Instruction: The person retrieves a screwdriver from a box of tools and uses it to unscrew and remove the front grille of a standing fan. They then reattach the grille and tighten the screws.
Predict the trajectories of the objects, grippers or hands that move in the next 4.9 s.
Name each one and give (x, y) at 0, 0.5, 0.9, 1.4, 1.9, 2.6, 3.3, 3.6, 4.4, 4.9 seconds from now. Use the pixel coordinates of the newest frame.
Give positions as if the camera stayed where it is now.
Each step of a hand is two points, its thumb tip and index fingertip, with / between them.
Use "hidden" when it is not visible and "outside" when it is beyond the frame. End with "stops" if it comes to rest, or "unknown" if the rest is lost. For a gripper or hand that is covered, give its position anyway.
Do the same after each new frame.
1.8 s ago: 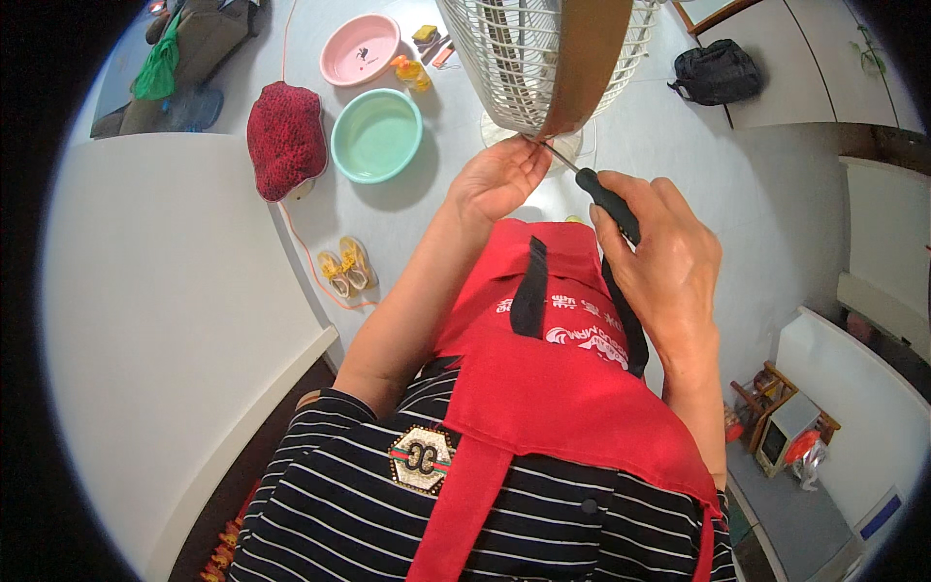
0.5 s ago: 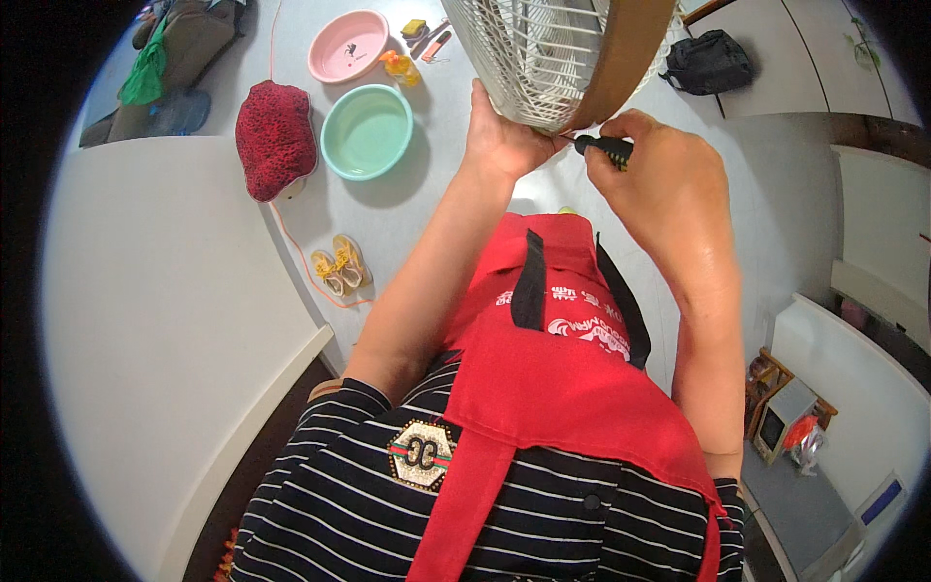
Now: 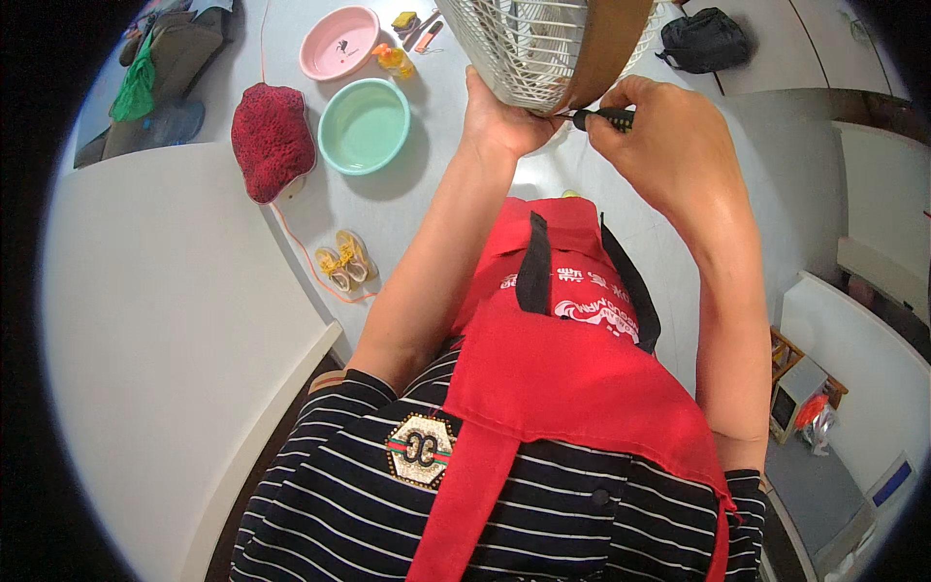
green and yellow screwdriver: (592, 119) (593, 126) (596, 127) (594, 132) (599, 143) (609, 148) (591, 128) (588, 129) (595, 122) (613, 119)
right hand: (613, 119)/(623, 118) (610, 127)/(621, 122) (610, 136)/(614, 116) (607, 136)/(611, 122) (621, 157)/(621, 131) (622, 165)/(640, 143) (618, 139)/(625, 123) (609, 138)/(620, 129) (609, 127)/(627, 110) (628, 120)/(651, 119)

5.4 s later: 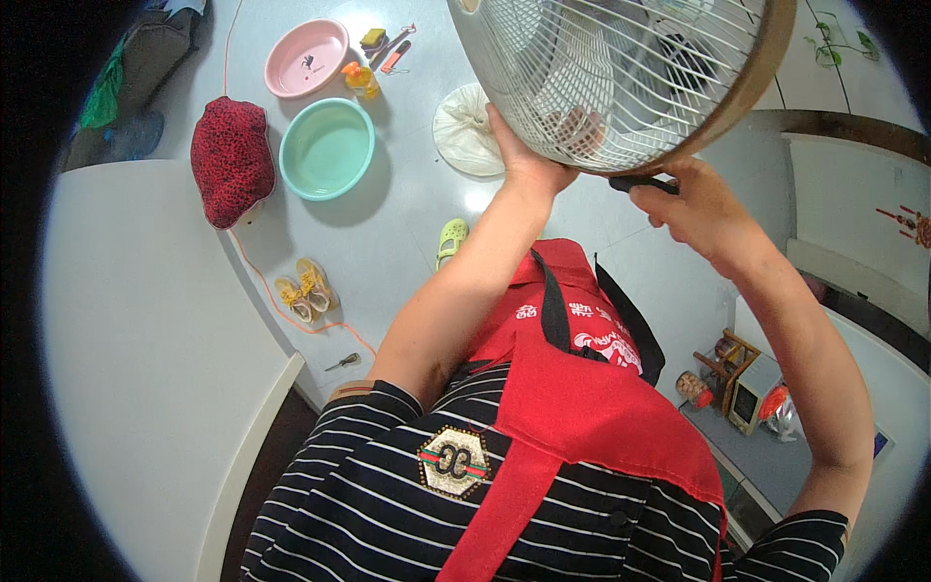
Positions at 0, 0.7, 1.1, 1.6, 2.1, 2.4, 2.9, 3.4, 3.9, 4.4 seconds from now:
green and yellow screwdriver: (628, 183) (620, 181) (618, 185) (620, 190) (617, 205) (623, 200) (624, 192) (642, 215) (640, 239) (646, 242)
left hand: (499, 99)/(554, 80) (489, 96)/(549, 75) (499, 92)/(547, 72) (500, 88)/(547, 71) (496, 93)/(541, 83) (504, 92)/(550, 83) (498, 93)/(539, 78) (511, 95)/(551, 88) (505, 102)/(544, 99) (508, 96)/(549, 99)
right hand: (639, 195)/(634, 183) (630, 190)/(620, 171) (624, 197)/(627, 175) (628, 205)/(639, 181) (620, 229)/(637, 203) (635, 227)/(643, 199) (640, 214)/(640, 188) (656, 244)/(663, 217) (650, 268)/(661, 242) (650, 273)/(665, 244)

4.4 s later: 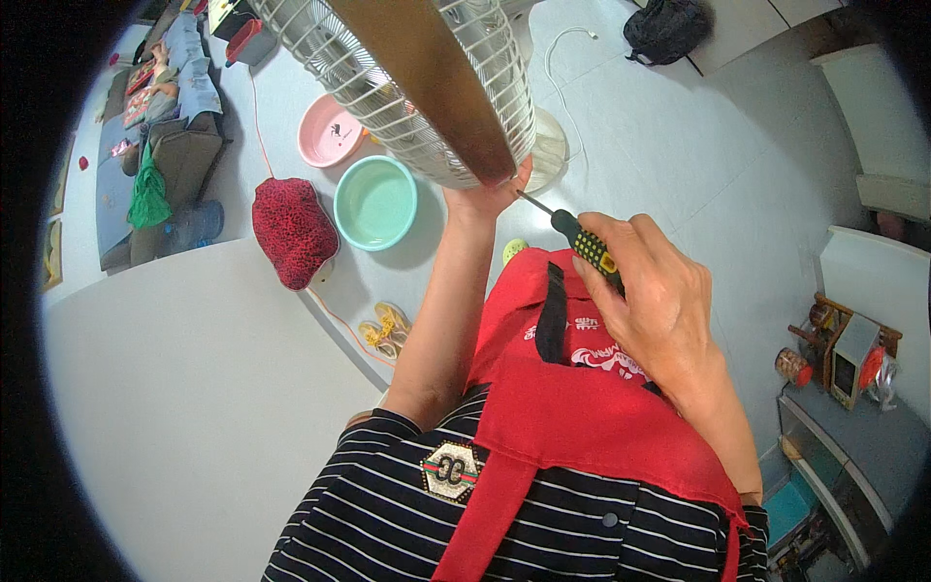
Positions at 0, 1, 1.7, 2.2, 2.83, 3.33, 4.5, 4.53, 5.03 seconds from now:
green and yellow screwdriver: (575, 231) (579, 241) (593, 227) (577, 229) (635, 260) (641, 276) (540, 224) stops
left hand: (453, 128)/(492, 115) (452, 145)/(487, 122) (500, 157)/(515, 149) (496, 160)/(511, 153) (542, 247)/(560, 230) (551, 239)/(574, 224) (447, 134)/(483, 108) (447, 134)/(482, 107) (458, 132)/(485, 109)
right hand: (594, 264)/(597, 227) (594, 254)/(611, 232) (617, 252)/(625, 224) (603, 258)/(610, 228) (677, 268)/(663, 251) (674, 298)/(666, 274) (570, 255)/(565, 223) stops

